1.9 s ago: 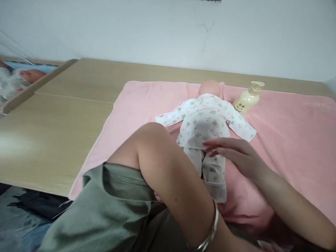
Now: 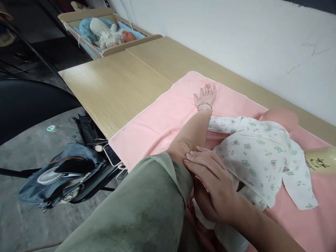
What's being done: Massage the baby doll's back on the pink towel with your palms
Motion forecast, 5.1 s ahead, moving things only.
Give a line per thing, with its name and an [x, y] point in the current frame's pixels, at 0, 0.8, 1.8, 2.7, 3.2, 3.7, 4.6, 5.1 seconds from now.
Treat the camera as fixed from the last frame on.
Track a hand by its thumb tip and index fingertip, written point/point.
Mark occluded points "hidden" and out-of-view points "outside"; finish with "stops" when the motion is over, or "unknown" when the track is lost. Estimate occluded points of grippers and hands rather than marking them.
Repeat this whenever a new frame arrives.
right hand: [197, 184]/[182, 166] [181, 148]/[182, 148] [187, 143]/[184, 145] [190, 146]/[186, 150] [190, 154]/[172, 148] [188, 156]/[172, 150] [188, 157]/[172, 152] [201, 189]/[186, 181]

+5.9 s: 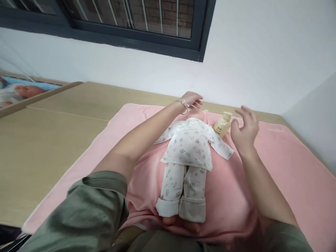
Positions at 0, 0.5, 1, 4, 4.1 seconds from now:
left hand: [200, 96]/[200, 99] [215, 96]/[223, 98] [210, 105]/[219, 106] unknown
right hand: [236, 120]/[233, 112] [225, 109]/[221, 109] [223, 111]/[226, 109] [191, 130]/[199, 109] [194, 128]/[201, 107]

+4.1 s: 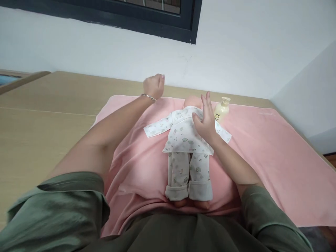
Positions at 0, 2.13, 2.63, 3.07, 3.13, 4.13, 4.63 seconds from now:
right hand: [196, 114]/[202, 91] [241, 53]/[230, 61] [242, 69]/[225, 73] [218, 67]/[211, 77] [217, 68]/[211, 77] [197, 80]/[197, 88] [194, 93]/[201, 104]

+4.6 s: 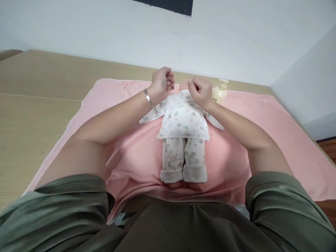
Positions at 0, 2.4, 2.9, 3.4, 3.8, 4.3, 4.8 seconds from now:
pale yellow lotion pump bottle: [219, 93] [216, 96] [213, 94] [215, 93] [217, 96] [215, 98] [213, 100]
left hand: [169, 69]/[169, 74] [194, 71]/[204, 74] [197, 69]/[208, 70] [197, 63]/[205, 68] [202, 66]/[210, 72] [205, 61]/[211, 66] [210, 76]/[212, 80]
right hand: [187, 78]/[195, 90] [217, 69]/[217, 77] [214, 68]/[211, 75] [220, 68]/[214, 74] [223, 69]/[217, 76] [222, 71]/[217, 79] [222, 71]/[214, 78]

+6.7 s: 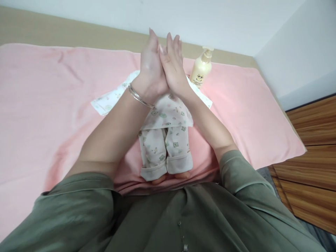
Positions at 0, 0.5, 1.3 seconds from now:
left hand: [155, 29]/[183, 32] [181, 45]/[191, 29] [156, 65]/[158, 53]

